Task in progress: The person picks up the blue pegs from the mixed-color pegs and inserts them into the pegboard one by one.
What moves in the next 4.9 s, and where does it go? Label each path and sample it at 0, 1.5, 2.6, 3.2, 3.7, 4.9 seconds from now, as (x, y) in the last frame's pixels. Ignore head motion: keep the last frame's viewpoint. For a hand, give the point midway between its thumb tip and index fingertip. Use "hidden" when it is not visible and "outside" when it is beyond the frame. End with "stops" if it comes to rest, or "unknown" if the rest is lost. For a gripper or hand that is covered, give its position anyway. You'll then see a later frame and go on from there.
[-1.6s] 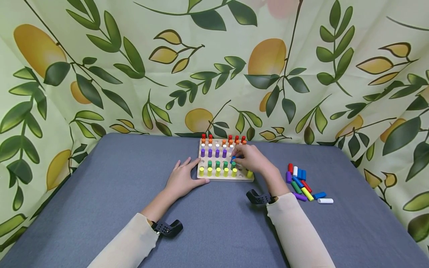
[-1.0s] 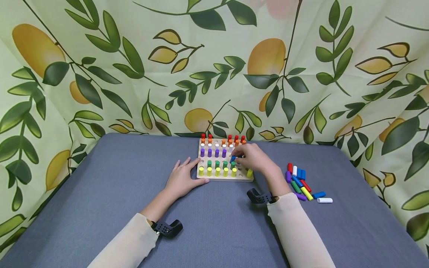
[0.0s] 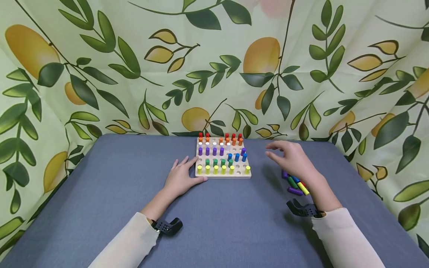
right hand: (269, 152) (305, 167) (304, 169) (305, 169) (306, 170) (308, 161)

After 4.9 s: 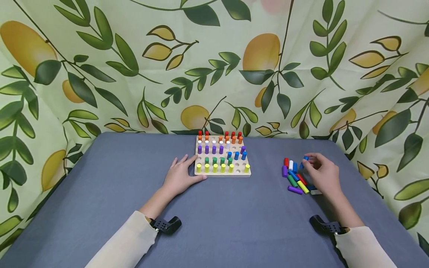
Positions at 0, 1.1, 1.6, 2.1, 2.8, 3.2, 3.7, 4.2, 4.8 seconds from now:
blue peg: (304, 162) (255, 125) (234, 128) (229, 137) (227, 144) (223, 151) (222, 153) stops
right hand: (308, 159) (259, 120) (238, 125) (230, 134) (227, 143) (224, 150) (222, 152) stops

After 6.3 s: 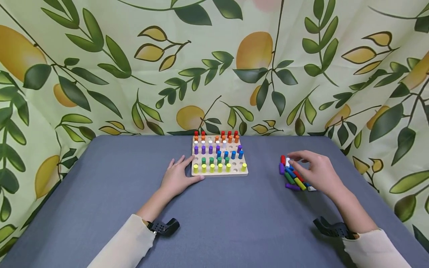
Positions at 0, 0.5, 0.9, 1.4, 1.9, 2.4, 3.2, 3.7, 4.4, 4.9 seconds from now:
blue peg: (310, 184) (310, 184) (310, 184) (312, 183) (315, 182) (313, 179) (305, 169) (287, 161) (264, 150) (240, 138)
right hand: (292, 161) (310, 174) (308, 180) (307, 184) (309, 182) (311, 179) (306, 171) (289, 162) (265, 150) (241, 136)

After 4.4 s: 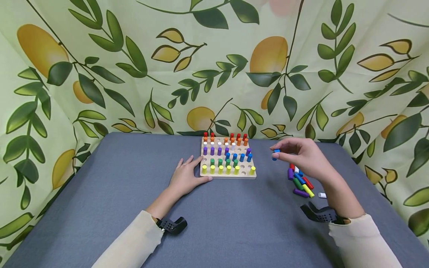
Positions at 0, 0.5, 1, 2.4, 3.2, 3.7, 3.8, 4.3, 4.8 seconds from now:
blue peg: (276, 154) (253, 141) (235, 135) (226, 148) (223, 152) (221, 154) stops
right hand: (276, 154) (253, 139) (235, 133) (225, 147) (223, 152) (221, 154) stops

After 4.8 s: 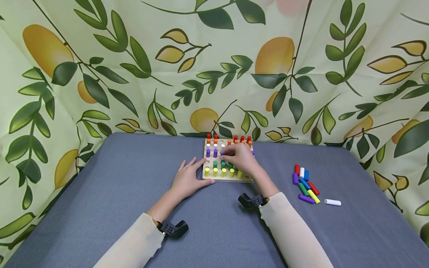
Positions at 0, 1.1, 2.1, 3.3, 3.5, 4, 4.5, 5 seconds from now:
blue peg: (304, 183) (304, 183) (304, 183) (303, 182) (303, 182) (305, 183) (307, 182) (313, 178)
right hand: (222, 157) (227, 157) (308, 179) (308, 185) (308, 186) (309, 186) (311, 184) (317, 174)

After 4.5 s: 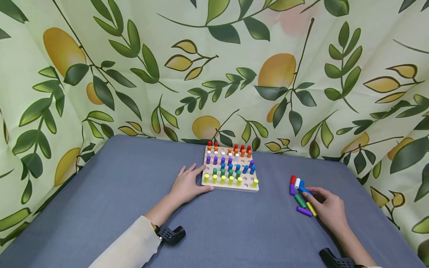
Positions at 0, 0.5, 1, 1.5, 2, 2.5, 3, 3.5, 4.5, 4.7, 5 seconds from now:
blue peg: (306, 191) (312, 188) (317, 184) (279, 159) (235, 141) (223, 146) (216, 154) (219, 159) (218, 164) stops
right hand: (309, 194) (315, 185) (319, 182) (279, 156) (236, 138) (223, 144) (220, 151) (220, 153) (217, 164) stops

